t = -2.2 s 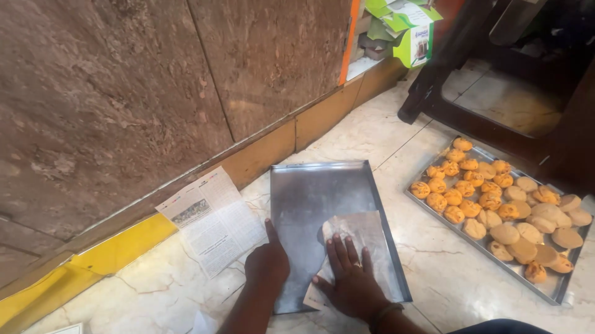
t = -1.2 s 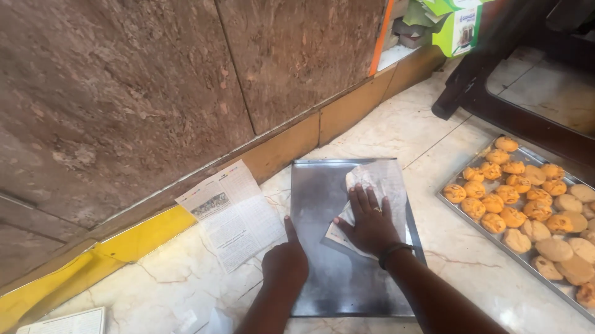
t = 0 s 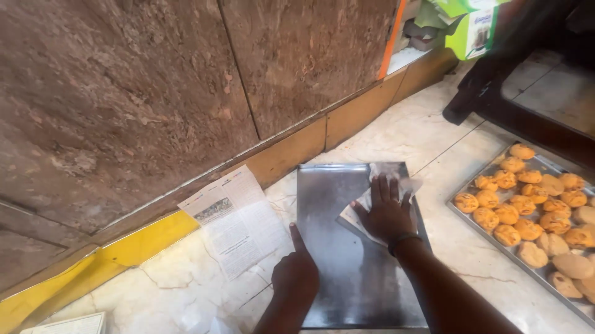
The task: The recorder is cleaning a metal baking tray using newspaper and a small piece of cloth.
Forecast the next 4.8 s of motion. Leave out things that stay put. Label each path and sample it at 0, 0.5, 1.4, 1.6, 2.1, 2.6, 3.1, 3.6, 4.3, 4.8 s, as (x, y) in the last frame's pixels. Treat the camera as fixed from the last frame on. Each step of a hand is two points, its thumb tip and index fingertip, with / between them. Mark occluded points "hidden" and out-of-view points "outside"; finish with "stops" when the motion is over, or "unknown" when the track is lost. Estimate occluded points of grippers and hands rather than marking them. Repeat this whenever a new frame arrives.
empty metal baking tray: (358, 239) (361, 247) (363, 256) (363, 256) (362, 256) (363, 255) (366, 264) (363, 263) (363, 263) (362, 257)
newspaper wiping piece: (383, 199) (397, 243) (416, 297) (417, 304) (422, 303) (359, 318) (356, 299) (397, 277) (341, 279) (310, 289)
left hand: (307, 264)/(286, 226) (306, 266)/(286, 228) (303, 264)/(287, 230) (304, 264)/(287, 230) (304, 269)/(286, 230) (303, 271)/(287, 232) (299, 280)/(288, 237) (379, 286)/(369, 264) (337, 232)/(342, 248) (296, 257)/(290, 243)
right hand: (354, 204)/(377, 176) (363, 249)/(392, 216) (370, 319)/(400, 273) (376, 327)/(401, 282) (380, 326)/(396, 297) (344, 314)/(349, 313) (364, 292)/(348, 272) (419, 267)/(400, 257) (353, 295)/(341, 256) (340, 313)/(322, 305)

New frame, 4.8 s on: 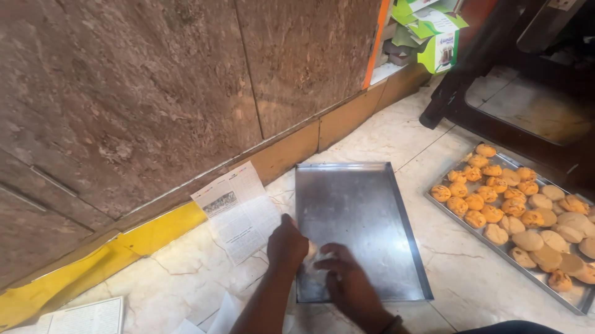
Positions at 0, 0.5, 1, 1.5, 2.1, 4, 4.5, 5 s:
newspaper wiping piece: (311, 255) (314, 282) (307, 290) (349, 291) (391, 288) hidden (410, 253) (407, 248)
right hand: (337, 273)/(322, 267) (328, 298)/(304, 273) (332, 307)/(318, 305) (370, 303)/(361, 306) (390, 283)/(398, 290) unknown

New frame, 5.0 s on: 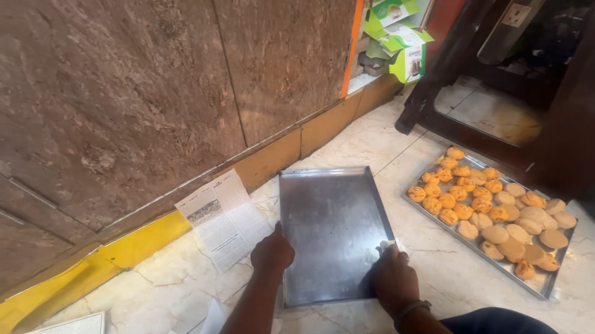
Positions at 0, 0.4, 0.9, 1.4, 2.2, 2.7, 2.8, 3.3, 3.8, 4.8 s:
newspaper wiping piece: (385, 249) (384, 246) (348, 239) (294, 244) (344, 234) (380, 236) (378, 235) (342, 224) (295, 228) (372, 214)
right hand: (380, 271)/(382, 264) (381, 264)/(384, 253) (347, 256)/(350, 237) (288, 267)/(287, 252) (343, 260)/(342, 242) (377, 250)/(383, 240) (377, 251)/(382, 239) (341, 243)/(344, 228) (290, 254)/(292, 239) (369, 230)/(365, 220)

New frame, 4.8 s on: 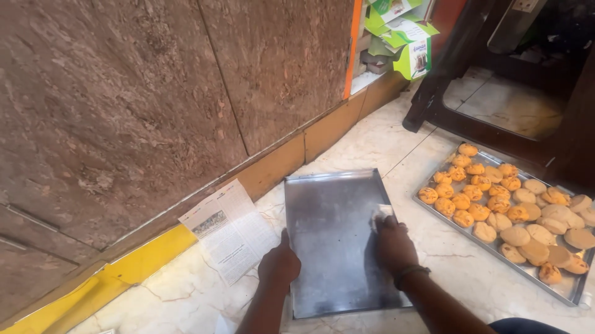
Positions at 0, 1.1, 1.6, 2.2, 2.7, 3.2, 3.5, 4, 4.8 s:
newspaper wiping piece: (381, 215) (325, 217) (296, 220) (295, 217) (305, 215) (340, 207) (362, 204) (377, 202) (318, 200)
right hand: (379, 233)/(374, 222) (327, 238)/(326, 224) (294, 242)/(291, 229) (293, 241)/(286, 229) (308, 241)/(302, 223) (338, 231)/(335, 211) (357, 227)/(357, 209) (372, 227)/(374, 207) (310, 226)/(317, 206)

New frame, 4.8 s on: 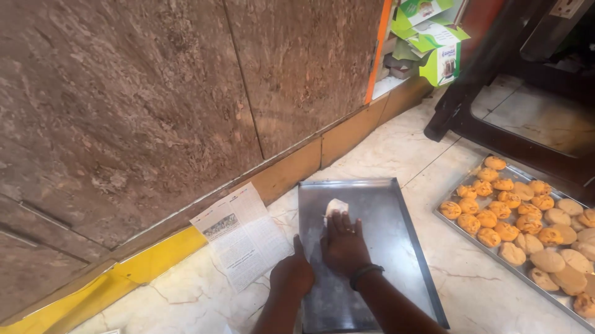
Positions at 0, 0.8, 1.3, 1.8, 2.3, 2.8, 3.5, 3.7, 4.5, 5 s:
newspaper wiping piece: (336, 210) (322, 208) (374, 203) (396, 202) (367, 197) (316, 203) (325, 196) (343, 195) (385, 183) (312, 185)
right hand: (326, 237)/(333, 216) (320, 239)/(318, 216) (364, 229)/(369, 208) (380, 227)/(390, 206) (352, 222)/(362, 201) (310, 229)/(314, 209) (325, 223)/(323, 204) (342, 219)/(339, 201) (377, 199)/(381, 183) (311, 204)/(309, 188)

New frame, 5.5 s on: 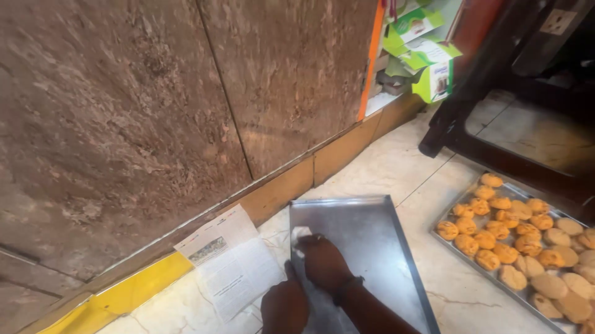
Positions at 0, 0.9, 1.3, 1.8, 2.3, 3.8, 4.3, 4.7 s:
empty metal baking tray: (356, 271) (364, 249) (381, 240) (343, 251) (346, 245) (338, 252) (341, 243) (364, 223)
newspaper wiping piece: (301, 238) (343, 250) (357, 280) (360, 278) hidden (396, 150) (409, 152) (435, 87)
left hand: (296, 292)/(282, 264) (331, 279)/(303, 215) (339, 288)/(334, 215) (287, 289)/(285, 271) (278, 294)/(274, 296) (286, 285)/(273, 296) (285, 285)/(277, 284) (310, 301)/(303, 261)
right hand: (310, 255)/(297, 244) (341, 272)/(336, 247) (349, 270)/(352, 246) (351, 283)/(352, 253) (257, 284)/(269, 285) (390, 153)/(387, 165) (417, 120)/(407, 139) (457, 49)/(442, 83)

